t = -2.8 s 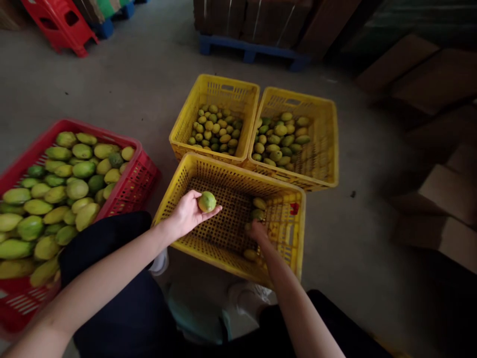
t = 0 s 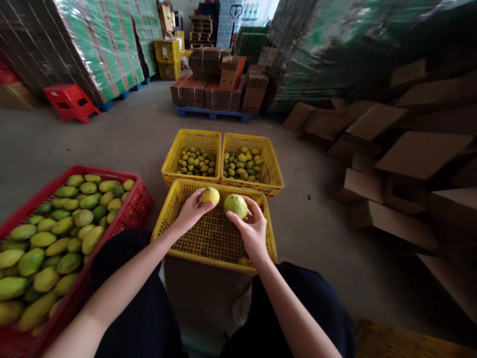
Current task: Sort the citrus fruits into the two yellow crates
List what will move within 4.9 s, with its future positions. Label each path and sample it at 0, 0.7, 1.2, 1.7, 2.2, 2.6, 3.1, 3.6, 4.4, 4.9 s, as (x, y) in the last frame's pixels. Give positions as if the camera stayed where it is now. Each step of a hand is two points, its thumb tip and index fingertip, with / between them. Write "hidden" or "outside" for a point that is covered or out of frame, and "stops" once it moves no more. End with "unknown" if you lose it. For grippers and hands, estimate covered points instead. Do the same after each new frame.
small yellow-green lemon: (210, 197) (213, 203) (211, 202) (212, 205) (213, 208) (213, 198) (201, 206) (197, 207) (202, 203) (200, 208)
large yellow-green lemon: (236, 207) (234, 206) (232, 207) (228, 214) (232, 210) (237, 204) (238, 214) (231, 211) (232, 216) (235, 217)
left hand: (216, 202)/(212, 194) (220, 219)/(213, 195) (217, 209)/(214, 197) (214, 198)/(216, 201) (218, 215)/(219, 200) (210, 201)/(211, 192) (204, 193)/(207, 199) (192, 193)/(201, 195) (198, 191)/(207, 190) (199, 192)/(205, 199)
right hand: (228, 211)/(238, 198) (226, 215)/(241, 199) (227, 211)/(237, 199) (229, 202)/(225, 207) (234, 205)/(235, 204) (243, 203)/(241, 197) (243, 203)/(241, 204) (237, 201)/(235, 202) (239, 200)/(232, 204) (238, 201)/(234, 207)

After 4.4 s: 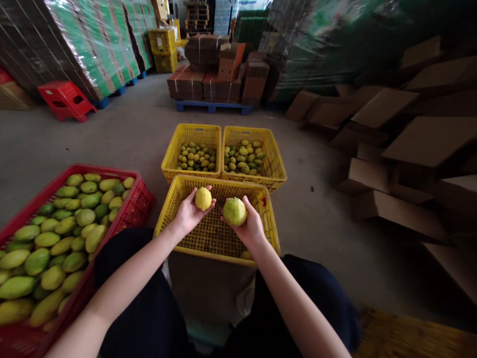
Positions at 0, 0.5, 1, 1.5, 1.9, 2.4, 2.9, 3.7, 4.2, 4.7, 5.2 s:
small yellow-green lemon: (203, 199) (201, 204) (199, 204) (201, 205) (199, 204) (204, 204) (213, 196) (215, 203) (207, 196) (199, 200) (200, 205)
left hand: (199, 188)/(207, 186) (200, 188)/(206, 195) (200, 191)/(201, 195) (199, 195)/(207, 198) (196, 194)/(206, 197) (201, 194)/(210, 202) (220, 206)/(212, 184) (221, 216)/(218, 189) (203, 189)/(210, 186) (198, 189)/(207, 191) (202, 193)/(205, 197)
right hand: (241, 195)/(234, 199) (240, 196)/(236, 202) (238, 197)/(234, 203) (239, 202)/(236, 205) (238, 202)/(235, 205) (237, 202)/(231, 204) (223, 211)/(237, 194) (225, 214)/(234, 195) (239, 199)/(237, 198) (242, 195)/(234, 200) (235, 198)/(232, 200)

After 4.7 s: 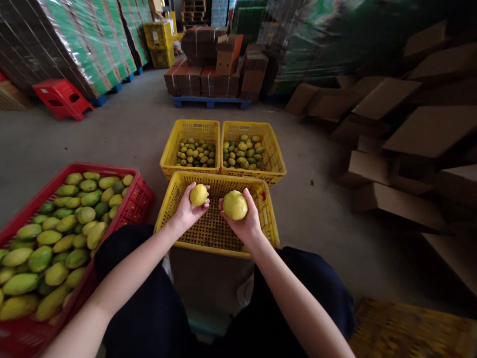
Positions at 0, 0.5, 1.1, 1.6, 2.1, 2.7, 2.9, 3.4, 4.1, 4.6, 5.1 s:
small yellow-green lemon: (198, 195) (199, 200) (197, 197) (196, 196) (195, 199) (194, 199) (195, 198) (198, 197) (201, 205) (203, 205) (202, 197)
large yellow-green lemon: (235, 205) (232, 202) (226, 210) (232, 206) (238, 204) (235, 204) (236, 207) (232, 204) (233, 214) (232, 215) (234, 204)
left hand: (196, 184)/(206, 186) (201, 188)/(204, 192) (196, 186)/(198, 189) (189, 189)/(195, 189) (194, 186)/(198, 192) (191, 184)/(193, 188) (192, 185)/(194, 189) (195, 184)/(198, 189) (201, 186)/(207, 200) (203, 187)/(210, 200) (202, 189)/(208, 190)
right hand: (240, 189)/(233, 194) (234, 193)/(231, 194) (229, 193)/(224, 200) (239, 194)/(232, 196) (244, 190)/(240, 194) (241, 190)/(237, 194) (240, 193)/(234, 196) (235, 191)/(234, 195) (235, 194)/(229, 200) (233, 197)/(228, 202) (241, 194)/(235, 192)

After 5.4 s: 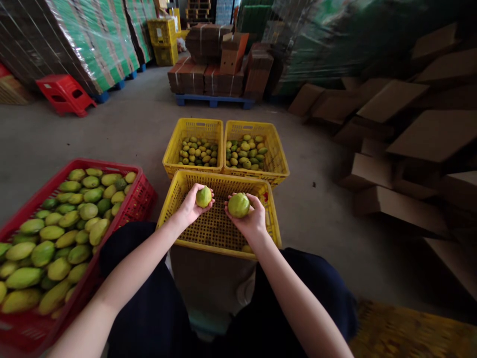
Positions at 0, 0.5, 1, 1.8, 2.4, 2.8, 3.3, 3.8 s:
small yellow-green lemon: (203, 197) (203, 196) (206, 189) (220, 191) (214, 184) (214, 183) (227, 238) (209, 136)
large yellow-green lemon: (238, 205) (238, 207) (232, 201) (238, 192) (238, 187) (238, 188) (268, 197) (272, 203)
left hand: (204, 188)/(211, 189) (203, 185)/(210, 189) (202, 179)/(216, 191) (222, 203)/(219, 183) (210, 182)/(212, 180) (208, 181)/(213, 181) (233, 250)/(232, 244) (176, 166)/(184, 164)
right hand: (245, 195)/(238, 192) (243, 194)/(233, 191) (237, 191)/(226, 197) (233, 201)/(246, 185) (242, 194)/(246, 184) (249, 193)/(245, 187) (283, 195)/(269, 188) (286, 201)/(273, 196)

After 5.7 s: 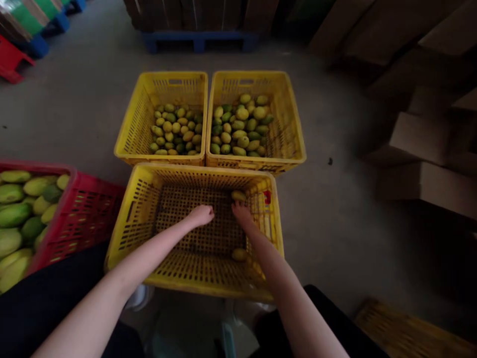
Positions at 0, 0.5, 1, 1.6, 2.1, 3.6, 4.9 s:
large green lemon: (238, 208) (228, 233) (262, 222) (224, 252) (199, 256) (204, 247) (211, 245)
small yellow lemon: (238, 255) (232, 244) (227, 234) (104, 214) (134, 229) (168, 223) (158, 222)
right hand: (233, 209)/(228, 207) (229, 244)/(226, 224) (267, 220)/(260, 215) unknown

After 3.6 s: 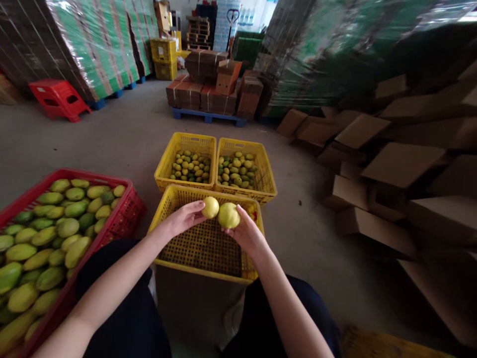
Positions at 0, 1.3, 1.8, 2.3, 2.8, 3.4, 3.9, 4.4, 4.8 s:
small yellow lemon: (210, 207) (210, 202) (200, 209) (199, 211) (200, 213) (202, 214) (201, 212) (203, 204) (207, 210)
left hand: (206, 204)/(210, 203) (211, 206)/(212, 199) (201, 197)/(208, 205) (194, 197)/(204, 204) (196, 201)/(207, 205) (200, 202)/(211, 212) (197, 201)/(209, 213) (209, 210)/(202, 195) (213, 222)/(206, 202)
right hand: (234, 204)/(225, 211) (237, 203)/(232, 203) (237, 204)/(230, 210) (235, 206)/(227, 211) (236, 209)/(233, 212) (233, 214)/(226, 213) (232, 212)/(223, 214) (226, 216)/(243, 204) (223, 220)/(240, 209)

